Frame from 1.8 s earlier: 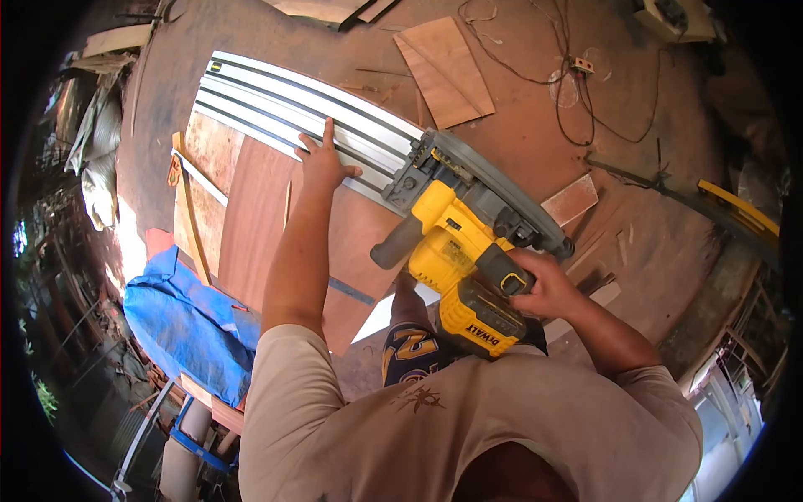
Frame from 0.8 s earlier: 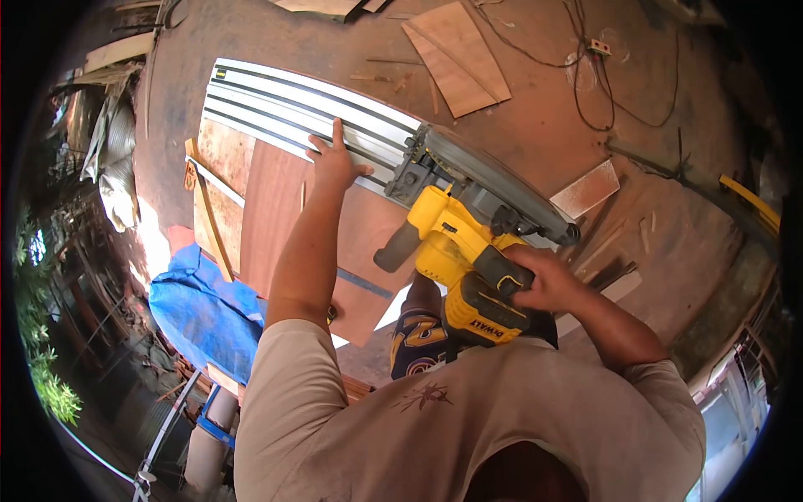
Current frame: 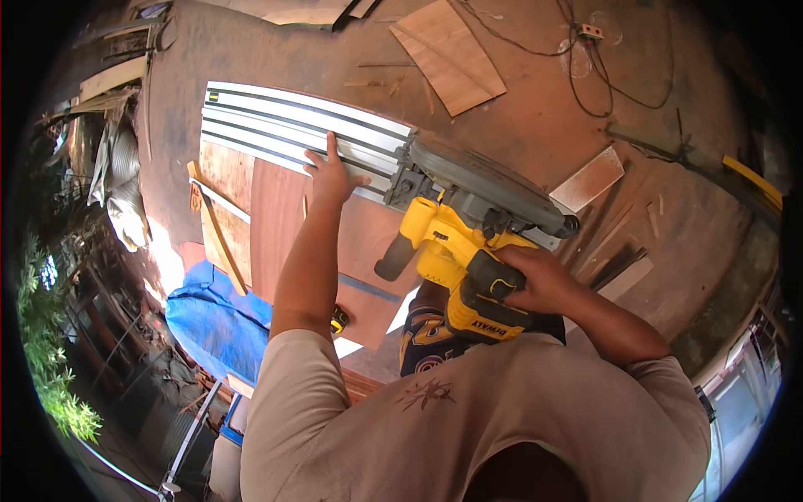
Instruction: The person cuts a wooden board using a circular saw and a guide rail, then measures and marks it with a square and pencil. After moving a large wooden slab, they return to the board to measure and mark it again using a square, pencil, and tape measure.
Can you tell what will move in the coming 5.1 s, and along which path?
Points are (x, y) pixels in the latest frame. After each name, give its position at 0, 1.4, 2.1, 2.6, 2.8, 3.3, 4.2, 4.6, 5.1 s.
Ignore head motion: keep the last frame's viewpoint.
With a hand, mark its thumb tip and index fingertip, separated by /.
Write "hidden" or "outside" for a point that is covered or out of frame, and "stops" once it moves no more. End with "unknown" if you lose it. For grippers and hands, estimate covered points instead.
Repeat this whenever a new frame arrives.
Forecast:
yellow DeWalt circular saw: (474, 238) (476, 232) (476, 228) (474, 223) (474, 222) (466, 222) (460, 227) stops
right hand: (505, 296)/(496, 263) (507, 295)/(510, 260) (499, 289)/(506, 259) (491, 278)/(499, 251) (490, 276)/(496, 251) (483, 272)/(491, 248) (483, 265)/(485, 238) stops

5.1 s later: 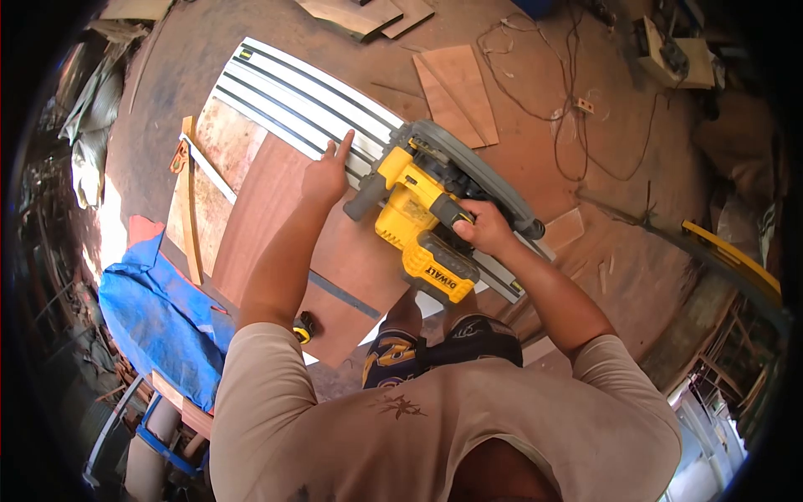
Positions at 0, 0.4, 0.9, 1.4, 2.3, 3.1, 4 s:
yellow DeWalt circular saw: (437, 205) (434, 203) (434, 199) (433, 195) (433, 192) (434, 191) (355, 145)
left hand: (337, 168)/(351, 131) (338, 168)/(353, 139) (336, 175)/(336, 145) (291, 178)/(260, 178) (314, 199)/(280, 198) (344, 224)/(305, 222) (322, 228)/(286, 227)
right hand: (450, 228)/(449, 216) (450, 226)/(451, 215) (456, 223)/(457, 223) (462, 219)/(459, 218) (467, 222)/(463, 222) (470, 228)/(460, 224) (349, 171)/(362, 172)

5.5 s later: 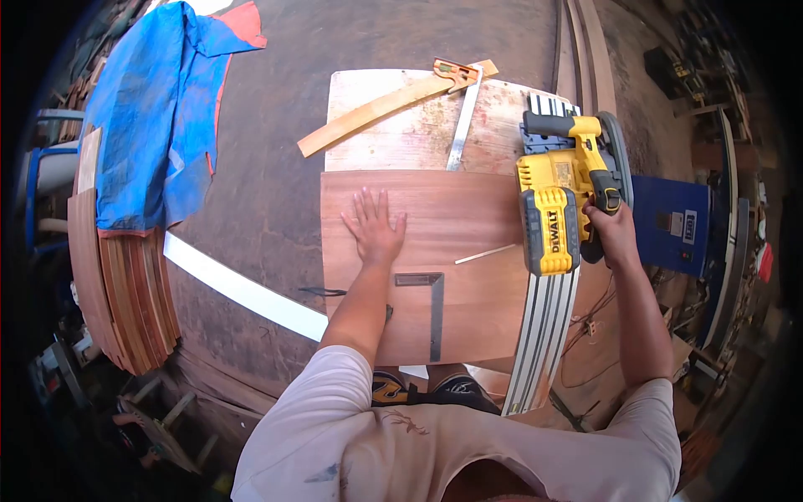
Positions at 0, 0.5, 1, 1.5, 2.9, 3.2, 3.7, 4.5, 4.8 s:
yellow DeWalt circular saw: (567, 182) (390, 96) (377, 103) (388, 112) stops
aluminium guide rail: (550, 295) (550, 295) (550, 295) (551, 243) (602, 437) (606, 428) (600, 442) (586, 469) (586, 469)
left hand: (402, 215)/(382, 191) (397, 215)/(377, 191) (399, 217)/(381, 192) (405, 215)/(388, 191) (360, 397)/(346, 380) (438, 433)/(421, 416) (458, 461)/(437, 449) (435, 489)/(428, 483) (435, 495)/(429, 490)
right hand: (588, 206)/(588, 203) (402, 103)/(405, 101) (378, 111)/(387, 104) (568, 272)/(583, 267) (625, 441)/(627, 445) (629, 418)/(632, 417) (630, 381)/(630, 373) (603, 383)/(608, 376) (557, 440)/(559, 430)

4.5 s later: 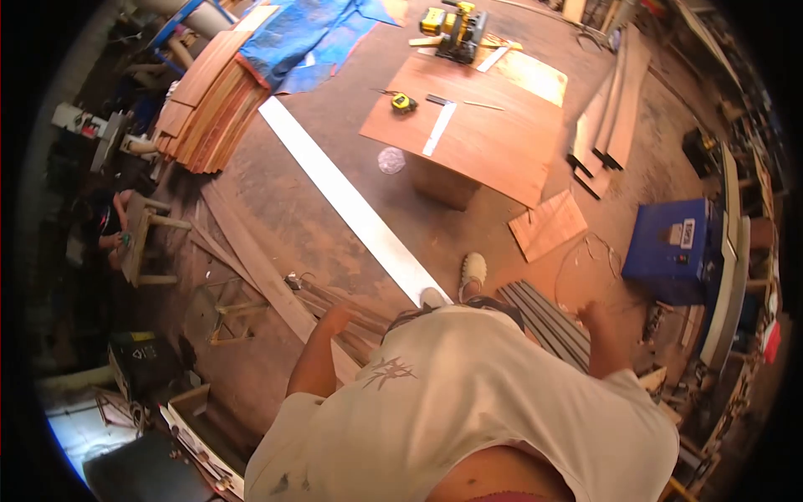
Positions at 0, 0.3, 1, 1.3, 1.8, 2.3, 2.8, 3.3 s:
steel try square with dark handle: (443, 118) (443, 118) (443, 118) (443, 118) (442, 119) (443, 90) (470, 75) (470, 75)
yellow and black tape measure: (403, 103) (403, 103) (403, 103) (403, 103) (403, 103) (403, 103) (403, 103) (383, 140)
left hand: (353, 316)/(351, 311) (346, 334)/(344, 329) (338, 296)/(339, 287) (359, 306)/(350, 298) (366, 294)/(355, 294) (342, 253)/(333, 249) (362, 245)/(352, 242) (377, 265)/(365, 267)
right hand: (578, 312)/(584, 308) (509, 248)/(513, 242) (465, 158)/(461, 146) (442, 128)/(454, 119) (439, 120)/(454, 113) (447, 103)/(454, 89) (407, 105)/(403, 85) (385, 149)/(375, 139)

